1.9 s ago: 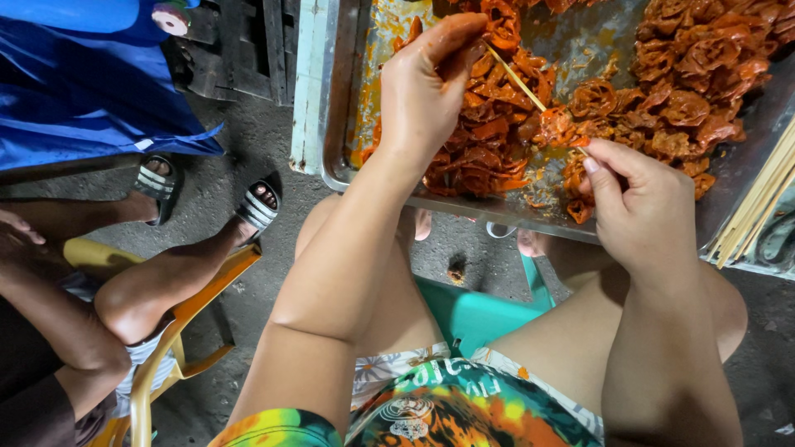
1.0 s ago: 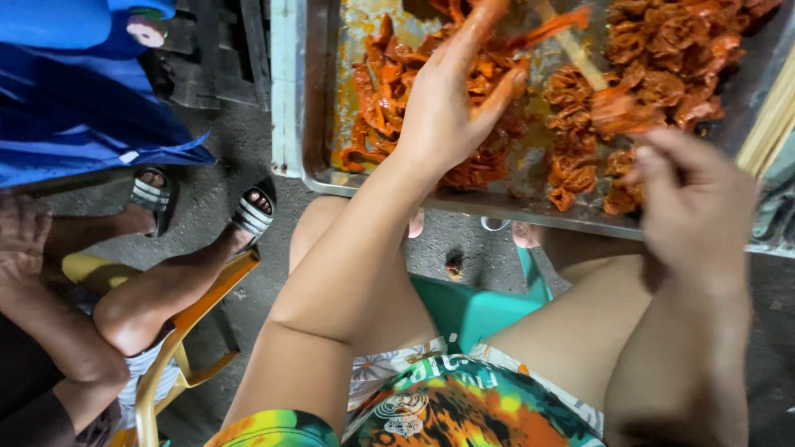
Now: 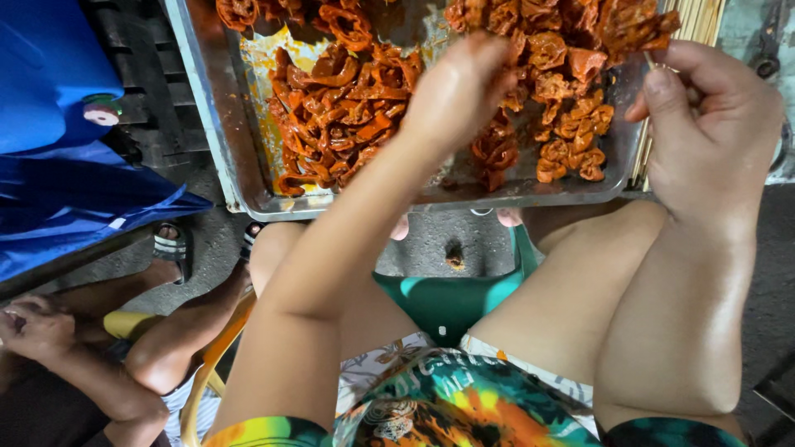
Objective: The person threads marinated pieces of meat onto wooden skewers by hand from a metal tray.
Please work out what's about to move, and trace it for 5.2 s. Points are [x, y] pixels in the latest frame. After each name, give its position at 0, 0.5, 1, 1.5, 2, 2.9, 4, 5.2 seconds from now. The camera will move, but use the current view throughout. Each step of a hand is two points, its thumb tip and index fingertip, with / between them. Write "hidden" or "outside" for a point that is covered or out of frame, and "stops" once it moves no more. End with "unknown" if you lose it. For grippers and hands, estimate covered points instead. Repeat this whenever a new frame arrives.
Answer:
wooden skewer loaded with meat: [634, 20] [623, 22] [534, 72] [509, 88] [518, 77] [503, 98] [501, 83] [488, 81]
thin marinated meat strip: hidden hidden [461, 28] [438, 46] [438, 31] [425, 54] [465, 56] [425, 47]
left hand: [508, 70]/[503, 39] [451, 63]/[461, 39] [406, 48]/[412, 32] [406, 50]/[405, 30] [408, 66]/[399, 34] [395, 49]/[395, 40] [426, 71]/[423, 47] [377, 41]/[370, 33]
right hand: [653, 72]/[650, 57] [653, 80]/[649, 67] [595, 123]/[590, 105] [570, 135]/[567, 118] [575, 131]/[568, 118] [564, 141]/[562, 121] [564, 138]/[557, 126] [545, 131]/[540, 120]

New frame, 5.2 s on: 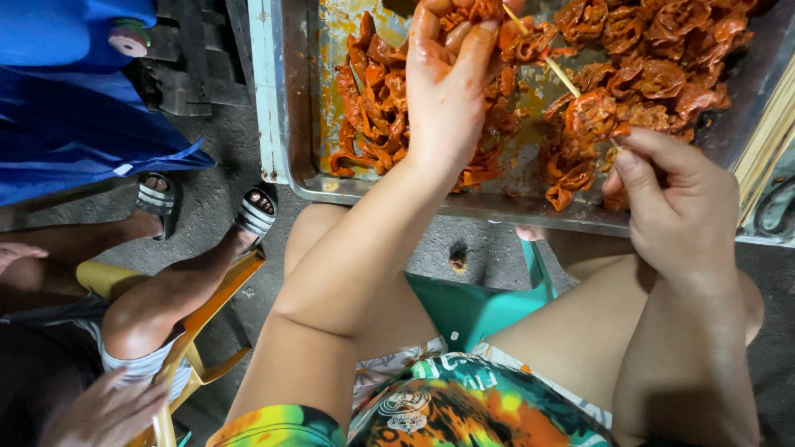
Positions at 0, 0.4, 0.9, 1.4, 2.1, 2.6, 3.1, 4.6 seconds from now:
wooden skewer loaded with meat: [576, 94] [575, 99] [576, 111] [573, 117] [572, 94] [596, 70] [583, 69] [554, 101]
thin marinated meat strip: [534, 45] [528, 55] [531, 69] [531, 74] [569, 81] [586, 62] [575, 67] [542, 93]
curled marinated meat piece: hidden hidden hidden hidden hidden hidden [429, 28] [490, 22]
left hand: [484, 26]/[479, 16] [485, 33]/[501, 20] [485, 56]/[504, 10] [493, 85]/[542, 15] [561, 91]/[568, 58] [485, 92]/[502, 35] [434, 49]/[434, 32] [483, 29]/[487, 16]
right hand: [625, 156]/[620, 144] [629, 153]/[629, 143] [637, 165]/[635, 148] [631, 167]/[628, 153] [620, 158]/[612, 145] [639, 144]/[635, 131] [635, 143]/[629, 134] [611, 161]/[605, 146]

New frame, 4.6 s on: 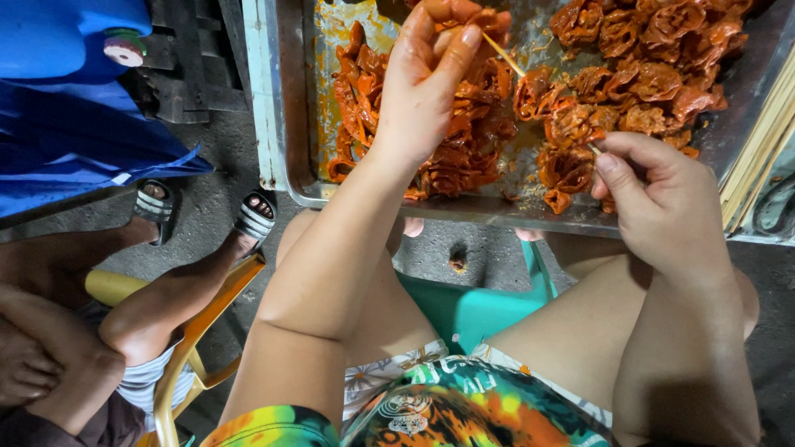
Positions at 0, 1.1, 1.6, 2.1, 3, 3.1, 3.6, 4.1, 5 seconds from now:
wooden skewer loaded with meat: [547, 102] [749, 74] [741, 68] [727, 67] [567, 111] [566, 111] [572, 114] [569, 112] [663, 67]
folded marinated meat piece: hidden hidden [577, 103] [581, 72] [488, 39] [493, 40] [520, 58] [515, 61] [640, 25]
left hand: [472, 32]/[475, 19] [577, 79]/[584, 57] [579, 100]/[584, 92] [587, 72]/[579, 55] [476, 32]/[468, 19] [480, 36]/[473, 22] [503, 70]/[506, 47] [484, 39]/[494, 23] [534, 74]/[554, 27]
right hand: [604, 162]/[598, 147] [758, 145]/[758, 132] [759, 133]/[758, 119] [743, 126]/[741, 111] [638, 169]/[635, 152] [636, 168]/[633, 151] [630, 168]/[628, 150] [630, 169]/[625, 152] [715, 155]/[710, 140]

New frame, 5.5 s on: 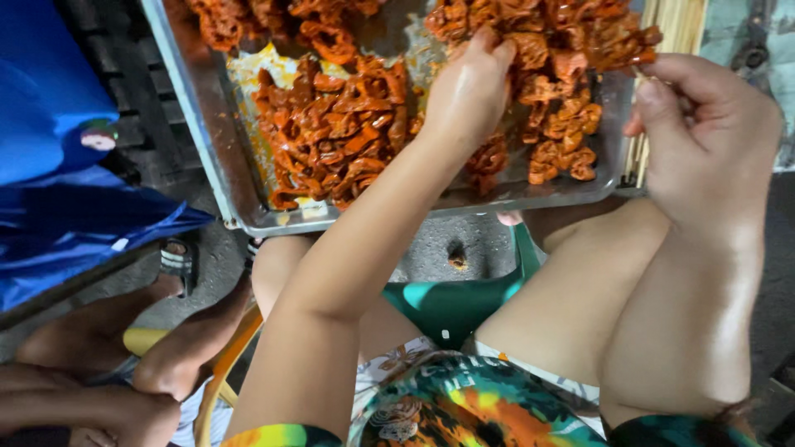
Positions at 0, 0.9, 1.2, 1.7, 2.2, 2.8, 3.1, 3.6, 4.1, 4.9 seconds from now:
wooden skewer loaded with meat: [611, 31] [585, 33] [591, 24] [604, 32] [504, 82] [484, 97] [480, 95] [482, 94] [484, 75] [473, 80]
small marinated meat piece: hidden hidden hidden [488, 79] [403, 65] [385, 55] [397, 61] [421, 65] [442, 56] hidden
left hand: [499, 75]/[508, 47] [468, 87]/[478, 59] [525, 86]/[513, 68] [495, 75]/[492, 62] [390, 73]/[395, 40] [370, 66]/[370, 48] [381, 68]/[380, 54] [405, 90]/[400, 64] [448, 104]/[441, 59] [372, 58]/[362, 41]
right hand: [647, 87]/[644, 73] [627, 84]/[621, 70] [629, 78]/[628, 60] [642, 87]/[637, 74] [577, 125]/[574, 108] [562, 135]/[559, 118] [554, 136]/[549, 120] [546, 135]/[542, 119] [563, 130]/[556, 121] [542, 131]/[536, 118]

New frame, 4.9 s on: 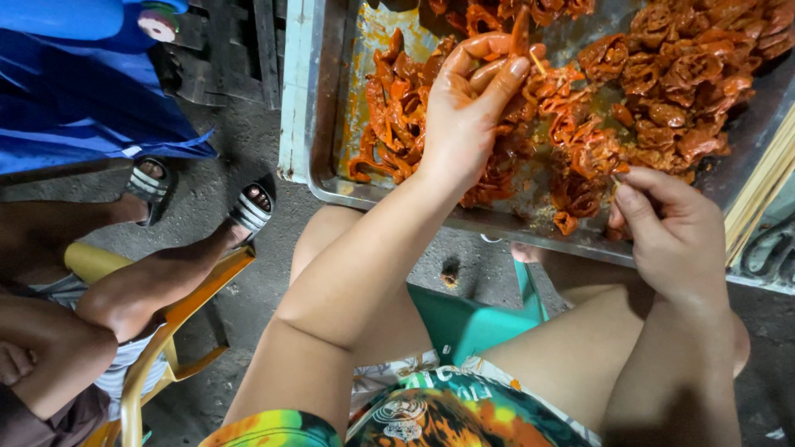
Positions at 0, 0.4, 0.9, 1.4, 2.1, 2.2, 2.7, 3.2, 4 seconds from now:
wooden skewer loaded with meat: [576, 124] [577, 131] [575, 138] [580, 135] [582, 112] [591, 105] [680, 38] hidden hidden
long marinated meat strip: [519, 37] [523, 71] [524, 90] [542, 88] [548, 67] [563, 63] hidden hidden hidden
left hand: [516, 68]/[510, 48] [506, 74]/[517, 62] [509, 90]/[532, 63] [526, 92]/[538, 31] [541, 98]/[540, 48] [536, 102]/[538, 53] [554, 166]/[569, 142] [562, 163]/[573, 153] [546, 155]/[556, 137]
right hand: [625, 192]/[620, 178] [629, 194]/[626, 180] [634, 198]/[633, 181] [629, 190]/[626, 175] [620, 176]/[614, 168] [631, 174]/[632, 163] [739, 114]/[741, 104] outside outside

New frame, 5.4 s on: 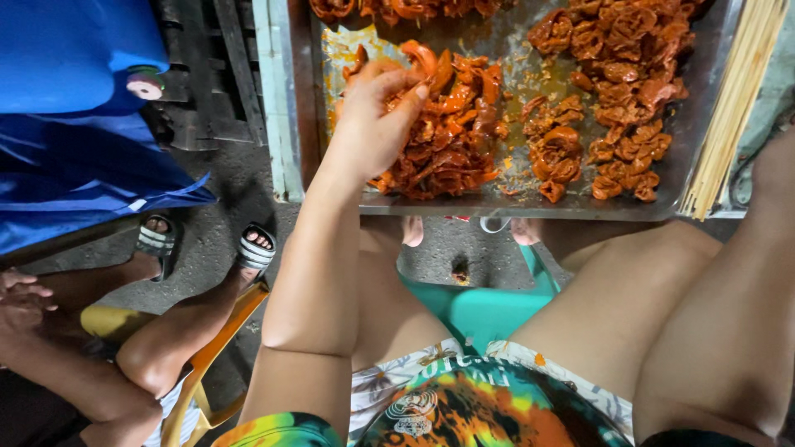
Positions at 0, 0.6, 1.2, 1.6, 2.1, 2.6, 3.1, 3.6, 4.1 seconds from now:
bare wooden skewer: hidden [537, 57] [523, 85] [505, 94] [510, 95] [513, 91] [533, 88] [654, 63] [642, 74]
smooth marinated meat strip: [437, 72] [435, 45] [444, 47] [450, 39] [457, 34] [466, 31] [501, 56] [622, 29] hidden
left hand: [423, 90]/[420, 79] [450, 57]/[455, 61] [444, 59]/[455, 44] [445, 54]/[453, 37] [447, 51]/[449, 27] [458, 56]/[460, 21] [496, 78]/[509, 38] [536, 143]/[555, 113] [529, 116]/[527, 95]
right hand: [766, 95]/[766, 87] [588, 126]/[581, 103] [572, 133]/[560, 109] [555, 137]/[546, 115] [556, 138]/[546, 115] [555, 135]/[547, 114] [576, 136]/[568, 113] [669, 114]/[669, 90] [664, 121]/[664, 100]

